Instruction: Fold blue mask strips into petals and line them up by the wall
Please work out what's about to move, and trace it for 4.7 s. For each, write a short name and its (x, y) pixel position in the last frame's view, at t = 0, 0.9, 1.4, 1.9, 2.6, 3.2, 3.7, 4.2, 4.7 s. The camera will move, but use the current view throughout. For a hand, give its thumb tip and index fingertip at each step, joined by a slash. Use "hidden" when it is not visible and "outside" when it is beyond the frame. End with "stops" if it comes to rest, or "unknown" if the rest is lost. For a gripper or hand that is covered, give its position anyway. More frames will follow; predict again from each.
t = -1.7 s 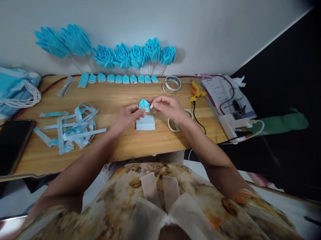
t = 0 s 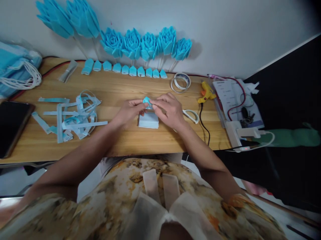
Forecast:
folded blue mask petal: (147, 103) (152, 104) (152, 100) (94, 73) (97, 73) (97, 71) stops
left hand: (150, 105)/(149, 108) (152, 109)/(147, 112) (147, 103)/(145, 105) (86, 75)/(85, 77) (89, 78)/(92, 78) (87, 77)/(91, 77) (90, 72)/(91, 75) (93, 73)/(88, 70) (95, 73)/(96, 70)
right hand: (152, 106)/(148, 104) (154, 102)/(150, 94) (158, 97)/(155, 92) (158, 98)/(154, 96) (155, 101)/(151, 100) stops

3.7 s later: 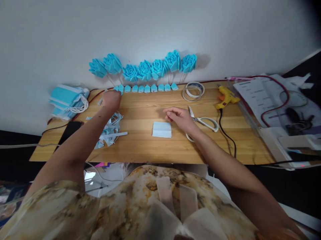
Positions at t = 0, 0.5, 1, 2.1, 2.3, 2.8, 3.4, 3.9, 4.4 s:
flat blue-and-white mask piece: (162, 129) (162, 129) (162, 129) (160, 131) (159, 131) (164, 116) (159, 114) (160, 123) (160, 123)
thin white tape roll: (193, 91) (193, 91) (193, 91) (193, 91) (193, 91) (193, 91) (193, 91) (192, 93) (180, 111)
left hand: (117, 96)/(117, 97) (119, 96)/(116, 94) (120, 95)/(121, 93) (164, 119)/(166, 118) (163, 118)/(165, 118) (151, 104)/(156, 107) (160, 118)/(158, 116) (157, 111)/(158, 108) (156, 109)/(158, 106)
right hand: (166, 113)/(162, 112) (165, 113)/(162, 113) (166, 113)/(162, 113) (165, 130)/(164, 133) (163, 132)/(163, 132) (166, 115)/(169, 117) (171, 108)/(167, 109) (191, 103)/(188, 102) (195, 106)/(191, 107)

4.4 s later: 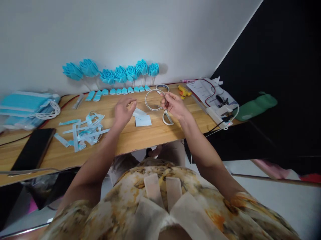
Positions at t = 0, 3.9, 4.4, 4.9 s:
right hand: (163, 92)/(162, 95) (161, 109)/(161, 104) (161, 109)/(160, 105) (160, 107)/(156, 106)

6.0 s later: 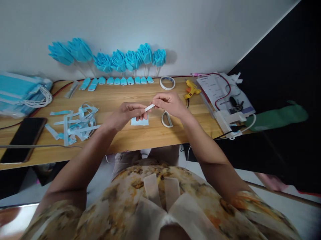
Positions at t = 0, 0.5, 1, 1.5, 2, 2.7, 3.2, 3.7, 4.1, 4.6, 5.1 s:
thin white tape roll: (149, 108) (149, 95) (142, 93) (139, 93) (138, 93) (146, 97) (149, 96) (151, 100) (144, 95) (150, 100) (150, 99)
white-handled scissors: (167, 116) (167, 116) (168, 112) (168, 111) (166, 115) (157, 112) (158, 111) (156, 116) (158, 121) (159, 117) (159, 115)
left hand: (148, 111)/(146, 118) (144, 100)/(143, 108) (138, 95)/(141, 103) (133, 89)/(142, 100) (133, 91)/(142, 99) (140, 104)/(148, 106) (144, 105)/(150, 107) (143, 102)/(143, 108) (141, 97)/(141, 106) (145, 105)/(146, 112) (145, 104)/(146, 112)
right hand: (149, 101)/(150, 107) (167, 105)/(164, 104) (167, 117)/(168, 107) (170, 114)/(169, 106) (174, 110)/(154, 117) (160, 112)/(147, 116) (161, 108)/(149, 113) (155, 118)/(146, 118) (162, 125)/(147, 123) (163, 119)/(150, 119) (163, 112)/(149, 117)

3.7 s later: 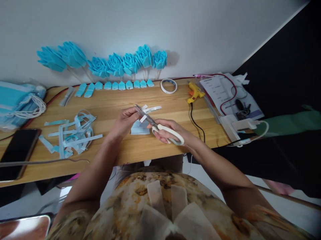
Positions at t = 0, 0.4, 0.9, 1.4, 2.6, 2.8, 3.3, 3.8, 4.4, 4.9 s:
thin white tape roll: (152, 109) (144, 104) (151, 109) (151, 108) (146, 105) (146, 105) (150, 107) (151, 107) (145, 106) (168, 93)
white-handled scissors: (158, 128) (160, 133) (161, 128) (162, 126) (165, 133) (165, 132) (162, 128) (164, 128) (157, 142) (202, 140)
left hand: (144, 112)/(143, 118) (141, 106)/(141, 115) (145, 115)/(146, 122) (145, 114)/(147, 122) (140, 107)/(139, 118) (139, 107)/(141, 117) (145, 113)/(144, 123) (143, 113)/(144, 123) (147, 113)/(148, 114) (174, 98)/(174, 95)
right hand: (157, 132)/(147, 129) (165, 141)/(148, 135) (165, 132)/(151, 131) (166, 125)/(150, 128) (170, 139)/(153, 132) (171, 134)/(154, 132) (166, 127)/(152, 131) (168, 123)/(152, 132) (158, 155)/(146, 142) (220, 142)/(197, 132)

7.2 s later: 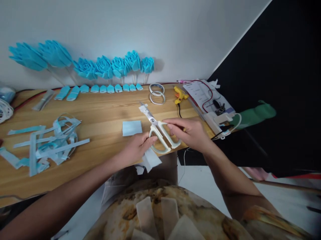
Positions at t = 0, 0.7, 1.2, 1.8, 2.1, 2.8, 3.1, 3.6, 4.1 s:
flat blue-and-white mask piece: (150, 159) (151, 171) (151, 176) (151, 135) (142, 117) (132, 113) (132, 114) (133, 101) (118, 96)
white-handled scissors: (158, 129) (166, 140) (168, 146) (171, 117) (164, 116) (159, 116) stops
left hand: (159, 138)/(152, 145) (155, 149)/(147, 158) (156, 153)/(149, 161) (150, 118)/(148, 120) (135, 97)/(135, 100) (129, 98)/(131, 99) (131, 99)/(132, 100) (126, 81)/(131, 82) (118, 85)/(121, 89)
right hand: (166, 125)/(160, 124) (176, 113)/(163, 118) (160, 115)/(164, 118) (168, 103)/(166, 105) (165, 105)/(162, 105) (156, 102)/(155, 105) (156, 105)/(154, 108) (149, 91)/(142, 89) (128, 98)/(134, 106)

